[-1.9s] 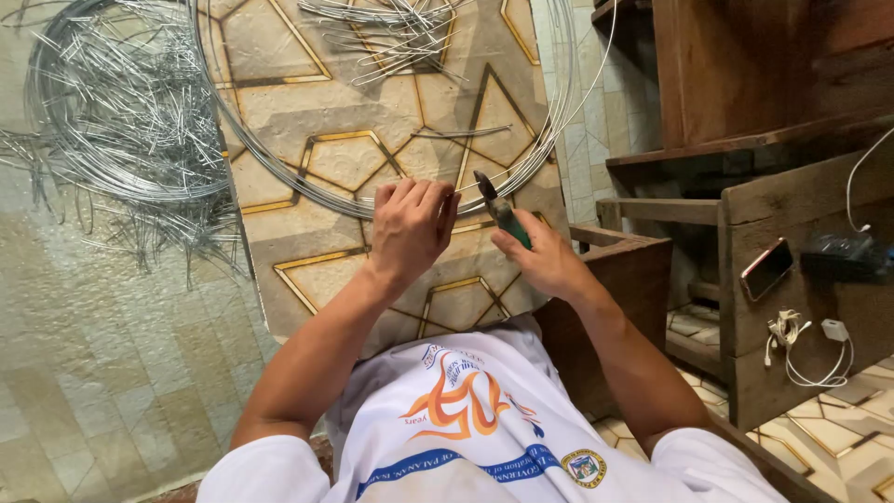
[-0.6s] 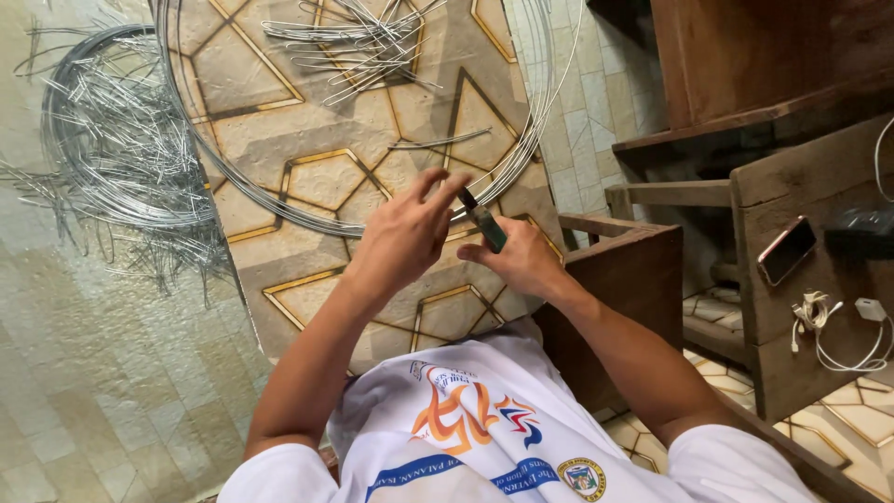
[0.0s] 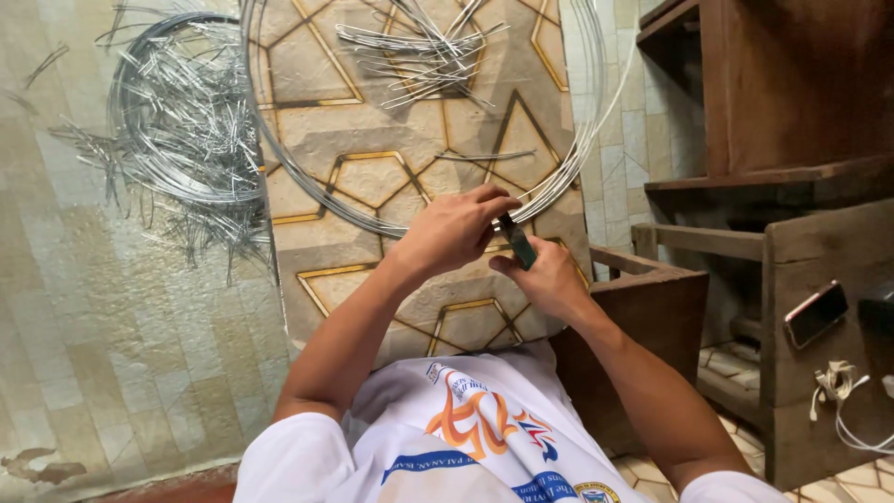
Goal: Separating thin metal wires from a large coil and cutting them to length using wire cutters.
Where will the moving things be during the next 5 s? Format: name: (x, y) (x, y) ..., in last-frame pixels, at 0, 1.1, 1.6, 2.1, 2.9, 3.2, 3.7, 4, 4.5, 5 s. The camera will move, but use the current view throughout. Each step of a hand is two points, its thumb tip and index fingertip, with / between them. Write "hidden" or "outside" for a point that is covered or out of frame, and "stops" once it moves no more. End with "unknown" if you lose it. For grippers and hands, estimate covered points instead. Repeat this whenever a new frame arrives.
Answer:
green-handled wire cutters: (514, 238) (522, 244) (523, 245) (524, 249) (510, 239) (510, 243) (495, 287) (473, 286) (482, 286) (482, 286)
left hand: (491, 228)/(516, 208) (490, 235)/(510, 217) (492, 234)/(509, 217) (491, 236)/(512, 218) (486, 237)/(507, 217) (483, 235)/(504, 218) (471, 231)/(501, 222) (468, 229)/(496, 224) (460, 228)/(496, 202) (443, 180)/(456, 167)
right hand: (489, 263)/(516, 269) (499, 271)/(522, 281) (498, 278)/(516, 287) (501, 272)/(524, 283) (494, 266)/(520, 279) (497, 274)/(515, 291) (502, 309)/(505, 274) (478, 297)/(487, 268) (511, 206)/(510, 199) (501, 203)/(499, 194)

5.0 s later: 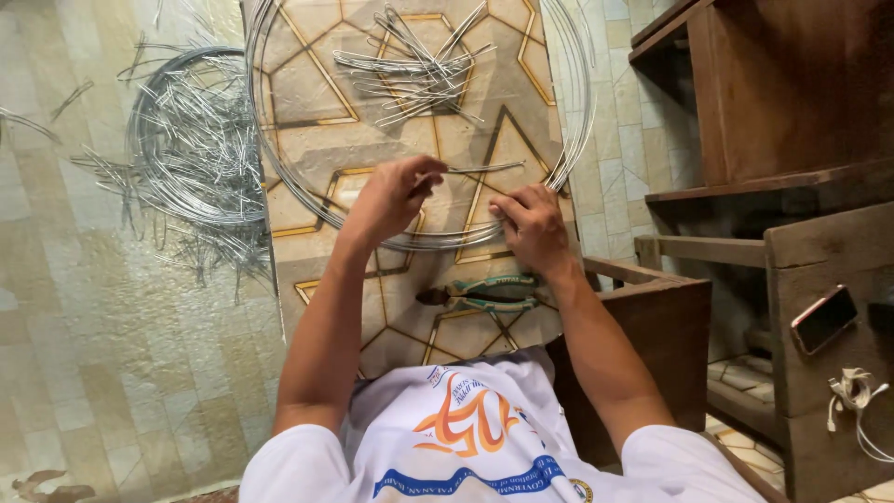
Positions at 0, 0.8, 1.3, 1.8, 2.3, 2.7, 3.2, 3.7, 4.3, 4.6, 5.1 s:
small bunch of short wire pieces: (479, 169) (490, 158) (391, 179) (359, 168) (367, 169) (403, 174) (426, 180) (434, 185) stops
left hand: (435, 187)/(447, 174) (502, 162)/(503, 156) (374, 144)/(377, 143) (335, 143)/(342, 140) (351, 142)/(347, 135) (386, 157)/(374, 141) (414, 179)/(410, 169) (425, 184)/(425, 173) stops
right hand: (493, 209)/(491, 201) (494, 206)/(502, 202) (480, 211)/(493, 210) (461, 242)/(487, 234) (421, 245)/(440, 234) (449, 198)/(452, 195) (456, 188)/(456, 183) (452, 191)/(453, 186) stops

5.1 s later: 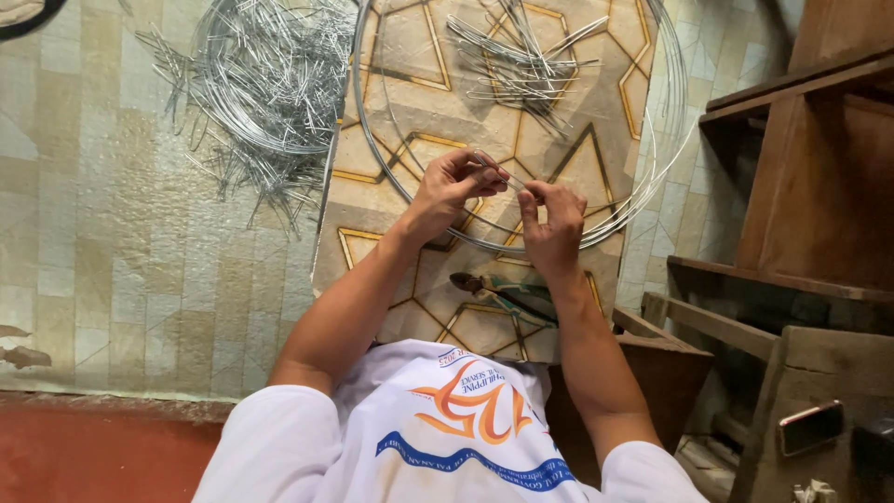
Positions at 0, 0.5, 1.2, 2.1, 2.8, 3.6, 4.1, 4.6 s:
left hand: (498, 171)/(498, 164) (498, 168)/(499, 161) (499, 171)/(502, 162) (486, 158)/(490, 156) (495, 164)/(501, 162) stops

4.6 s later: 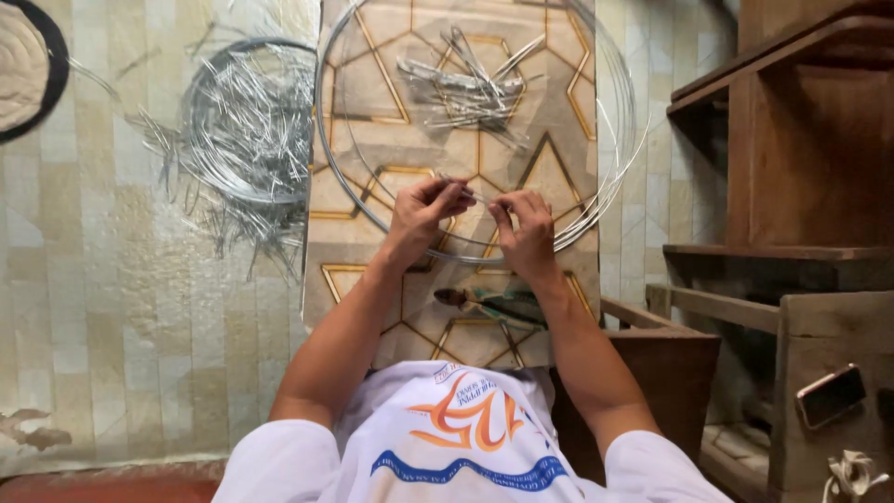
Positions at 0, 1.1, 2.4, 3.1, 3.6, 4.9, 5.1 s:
small bunch of short wire pieces: (472, 194) (452, 183) (449, 185) (448, 192) (448, 191) (465, 230) (467, 230)
left hand: (460, 185)/(467, 179) (433, 170)/(442, 167) (432, 168)/(440, 168) (481, 209)/(482, 196) (474, 199)/(473, 194) (481, 221)/(498, 216) (487, 226)/(503, 220)

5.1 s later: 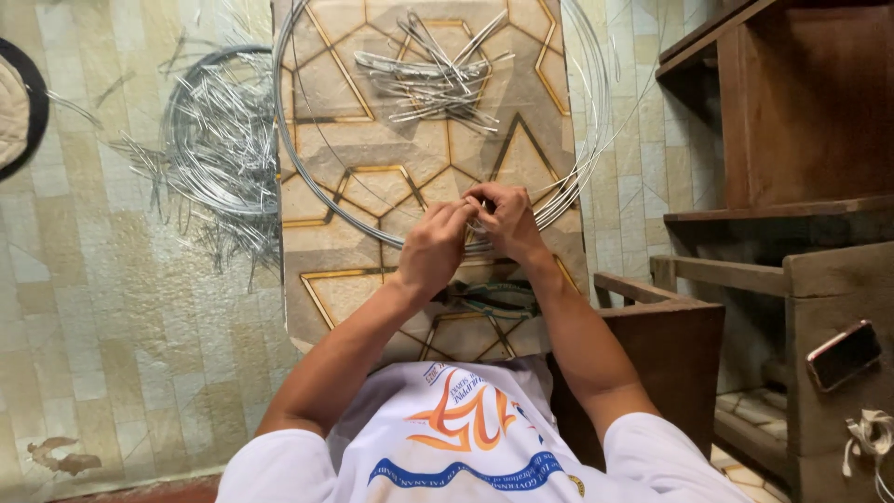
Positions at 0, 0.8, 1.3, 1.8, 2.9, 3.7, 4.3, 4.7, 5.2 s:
small bunch of short wire pieces: (444, 224) (447, 157) (438, 164) stops
left hand: (462, 218)/(477, 210) (425, 177)/(438, 157) (464, 198)/(470, 193) (468, 205)/(470, 202) (472, 213)/(463, 215) (476, 215)/(464, 217) (467, 202)/(471, 196) (509, 192)/(515, 185) (532, 188)/(528, 181)
right hand: (467, 199)/(462, 198) (464, 199)/(462, 200) (471, 198)/(479, 182) (472, 203)/(474, 181) (473, 194)/(500, 185) (483, 194)/(505, 196) (492, 193)/(500, 190) (487, 193)/(492, 186) (486, 219)/(486, 230)

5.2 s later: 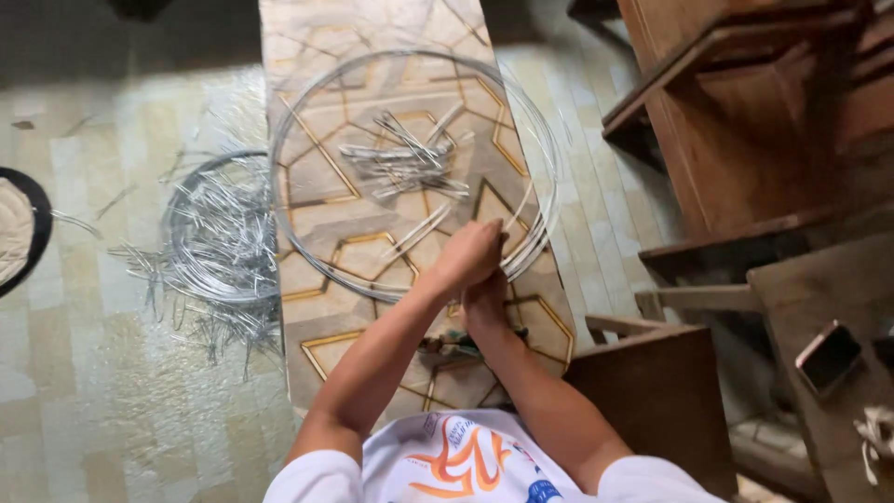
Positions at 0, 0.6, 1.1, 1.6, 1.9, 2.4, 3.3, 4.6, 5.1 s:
large coil of thin metal wire: (413, 175) (414, 166) (412, 166) (408, 169) (407, 168) (411, 166) (414, 166) (405, 191) (404, 197)
left hand: (505, 241)/(501, 236) (511, 237)/(500, 238) (509, 241)/(501, 241) (513, 242)/(502, 240) (513, 242)/(503, 239) (502, 236)/(494, 232) (464, 260)/(471, 257) (434, 271)/(435, 266) (440, 278)/(438, 275)
right hand: (468, 275)/(470, 285) (459, 279)/(456, 287) (456, 273)/(453, 280) (450, 263)/(448, 269) (450, 256)/(448, 263) (466, 252)/(462, 258) (561, 180)/(558, 179) (470, 262)/(475, 258) (461, 278)/(465, 272)

